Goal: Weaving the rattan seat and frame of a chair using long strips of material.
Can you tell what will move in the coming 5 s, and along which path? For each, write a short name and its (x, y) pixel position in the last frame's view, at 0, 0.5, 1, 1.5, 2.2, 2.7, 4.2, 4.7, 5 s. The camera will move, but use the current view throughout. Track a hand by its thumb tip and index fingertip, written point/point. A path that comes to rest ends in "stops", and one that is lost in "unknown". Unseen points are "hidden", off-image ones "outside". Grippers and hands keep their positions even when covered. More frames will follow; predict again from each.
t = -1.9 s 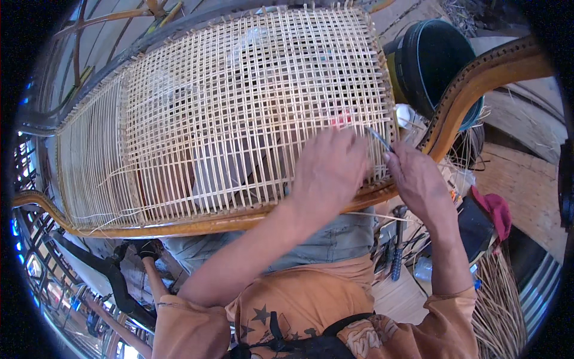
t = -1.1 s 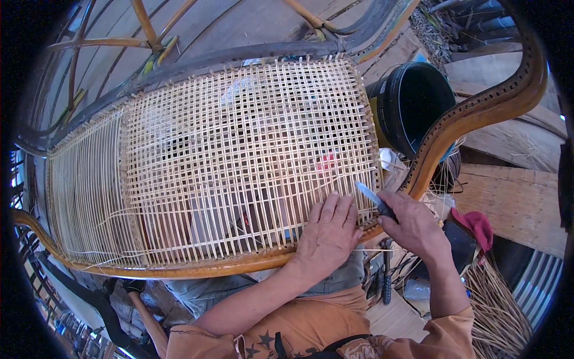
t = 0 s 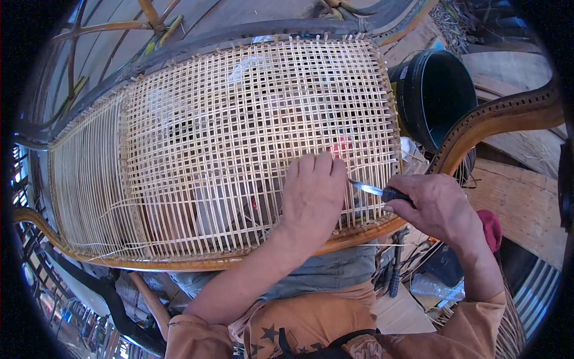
dark-handled knife: (382, 192) (375, 178) (388, 178) (389, 175) (418, 176) (462, 165) (459, 184) (418, 214) (422, 226)
left hand: (336, 185)/(336, 171) (331, 177)/(335, 168) (340, 236)/(335, 207) (348, 231)/(327, 192) (357, 227)/(341, 191) (376, 190)/(367, 166) (386, 182)/(384, 154) (321, 250)/(321, 234) (287, 279)/(288, 269)
right hand: (394, 206)/(399, 190) (385, 189)/(395, 179) (401, 184)/(400, 171) (394, 177)/(394, 168) (419, 194)/(421, 174) (456, 174)/(450, 164) (454, 200)/(451, 189) (414, 220)/(422, 213) (422, 245)/(424, 240)

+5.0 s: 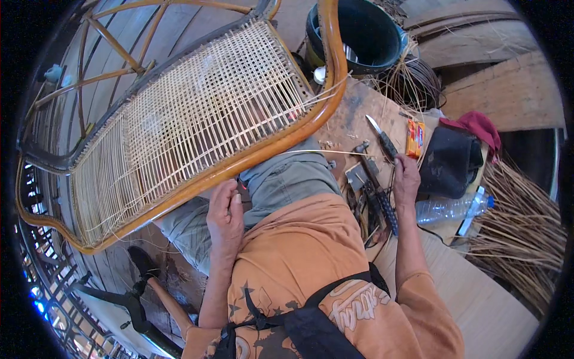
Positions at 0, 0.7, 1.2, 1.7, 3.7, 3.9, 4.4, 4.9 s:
rattan chair with woven cane panel: (188, 121) (188, 121) (188, 121) (165, 140) (184, 139) (185, 138) (178, 130) (176, 130)
left hand: (235, 195)/(234, 185) (235, 197)/(237, 192) (231, 202)/(231, 198) (193, 197)/(202, 189) (203, 204)/(200, 197) (205, 206)/(202, 199) (206, 205)/(203, 198) (199, 198)/(201, 190)
right hand: (398, 161)/(398, 157) (393, 165)/(393, 162) (354, 113)/(353, 110) (275, 27)/(277, 24) (263, 21)/(261, 19) (263, 19)/(266, 18) outside (311, 54)/(312, 57)

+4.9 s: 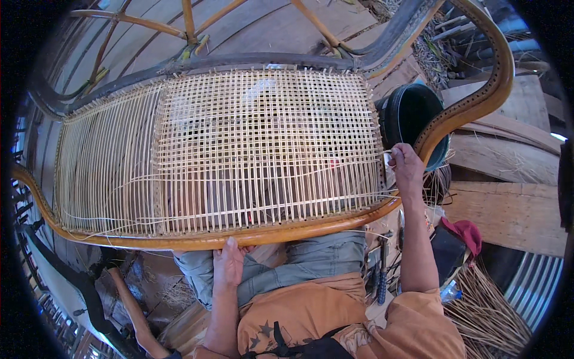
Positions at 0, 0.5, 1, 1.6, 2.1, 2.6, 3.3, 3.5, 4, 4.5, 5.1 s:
dark-handled knife: (401, 232) (401, 232) (401, 232) (401, 232) (401, 232) (401, 232) (401, 232) (401, 232) (401, 232) (424, 231) (408, 212)
rattan chair with woven cane panel: (222, 148) (223, 149) (224, 147) (225, 151) (227, 153) (224, 155) (225, 152) (226, 148) (220, 136) (214, 144) (214, 144)
left hand: (231, 238)/(229, 226) (231, 237)/(230, 226) (227, 236)/(228, 224) (228, 239)/(228, 226) (227, 240)/(229, 227) (229, 240)/(231, 227) (227, 241)/(226, 227) (226, 234)/(230, 223) (222, 228)/(233, 216) (255, 248)/(260, 243) (188, 188)/(178, 170)
right hand: (395, 148)/(393, 149) (398, 145)/(395, 144) (391, 160)/(390, 158) (385, 159)/(386, 160) (388, 164)/(389, 160) (387, 167)/(386, 162) (383, 161)/(383, 158) (384, 159)/(386, 156) (394, 250)/(394, 247) (413, 233)/(420, 229) (410, 215)/(404, 205)

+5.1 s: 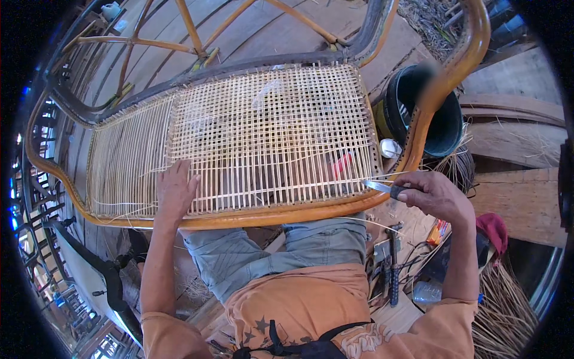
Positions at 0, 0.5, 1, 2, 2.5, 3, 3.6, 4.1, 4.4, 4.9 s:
dark-handled knife: (391, 189) (324, 183) (305, 175) (350, 166) (338, 160) (350, 164) (371, 213) stops
rattan chair with woven cane panel: (229, 139) (229, 139) (229, 139) (229, 139) (229, 139) (229, 139) (229, 139) (229, 139) (244, 150) (232, 150)
left hand: (194, 177)/(186, 162) (180, 179)/(174, 165) (167, 176)/(161, 172) (312, 158)/(313, 152) (312, 157)/(313, 152) (324, 155)/(324, 151) (333, 166)/(337, 155) (361, 185)/(365, 163) (309, 213)/(305, 203) (225, 227)/(245, 220)
right hand: (401, 196)/(398, 187) (346, 179)/(351, 178) (326, 160)/(332, 159) (355, 180)/(357, 171) (347, 174)/(350, 167) (357, 177)/(362, 174) (354, 225)/(362, 212) (365, 225)/(357, 221) (367, 222)/(360, 220) (368, 220)/(362, 216)

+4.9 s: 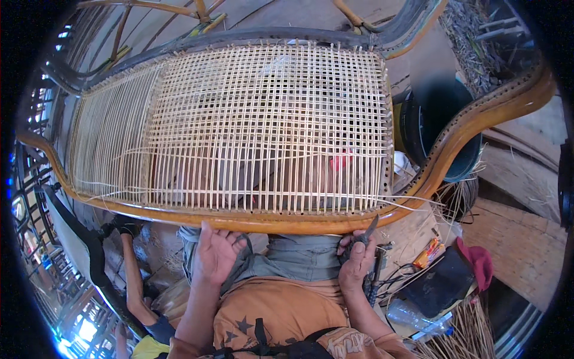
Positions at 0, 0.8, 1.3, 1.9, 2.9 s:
dark-handled knife: (363, 238) (370, 234) (371, 234) (372, 231) (376, 227)
left hand: (202, 224)/(225, 217) (225, 224)/(232, 213) (226, 223)/(233, 212) (226, 220)/(239, 211) (227, 217)/(235, 204)
right hand: (361, 242)/(355, 233) (365, 237)/(360, 235) (366, 233)/(361, 234) (366, 230)/(361, 229) (364, 226)/(365, 221)

